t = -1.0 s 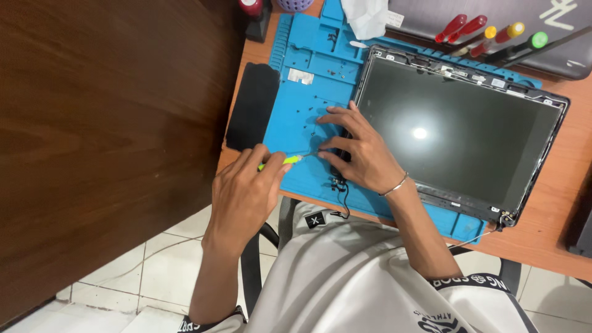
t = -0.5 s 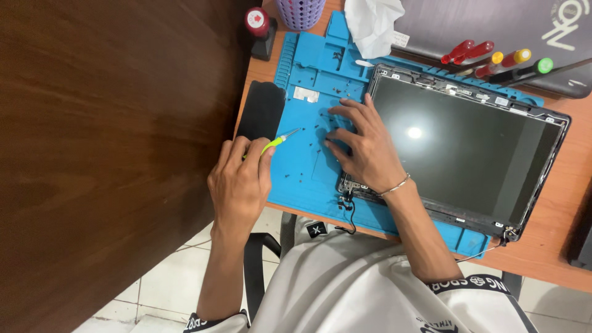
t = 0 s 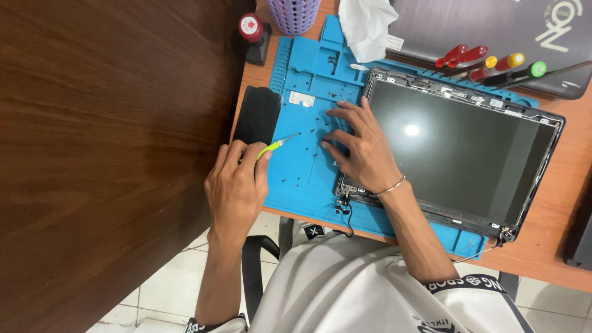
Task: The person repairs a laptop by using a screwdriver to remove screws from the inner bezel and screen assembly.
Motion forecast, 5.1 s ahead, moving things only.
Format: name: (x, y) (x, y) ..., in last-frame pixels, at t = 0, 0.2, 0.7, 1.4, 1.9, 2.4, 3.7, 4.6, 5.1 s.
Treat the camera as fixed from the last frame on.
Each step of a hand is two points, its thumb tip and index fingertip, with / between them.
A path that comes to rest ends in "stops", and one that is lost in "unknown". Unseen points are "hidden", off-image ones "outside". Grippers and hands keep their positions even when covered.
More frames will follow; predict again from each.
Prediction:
yellow-green screwdriver: (273, 146) (273, 147) (279, 151) (323, 173) (353, 189) (362, 206) (347, 205) (308, 187) (287, 148)
left hand: (269, 153)/(264, 150) (269, 154)/(264, 151) (275, 158)/(271, 155) (317, 178)/(311, 175) (347, 191)/(340, 190) (364, 209)/(349, 210) (335, 222)/(345, 208) (303, 195)/(298, 189) (284, 155)/(280, 148)
right hand: (326, 147)/(328, 142) (327, 148)/(328, 141) (330, 150)/(328, 141) (346, 169)/(347, 160) (368, 180)/(372, 173) (372, 201)/(375, 184) (372, 203)/(373, 198) (332, 183)/(331, 174) (330, 162)/(329, 154)

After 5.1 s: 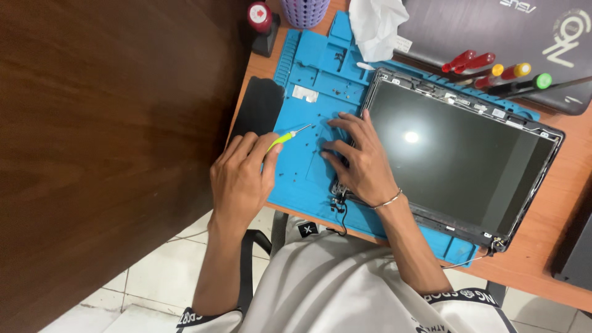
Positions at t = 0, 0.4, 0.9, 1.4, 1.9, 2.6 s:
yellow-green screwdriver: (283, 139) (292, 128) (326, 158) (351, 184) (363, 201) (358, 208)
left hand: (279, 146)/(276, 139) (289, 134)/(285, 128) (317, 158)/(310, 159) (343, 184)/(334, 185) (355, 201)/(346, 200) (360, 212)/(346, 210)
right hand: (326, 157)/(325, 149) (331, 156)/(331, 144) (353, 156)/(361, 137) (373, 176)/(379, 169) (374, 192)/(379, 185) (374, 200)/(374, 197)

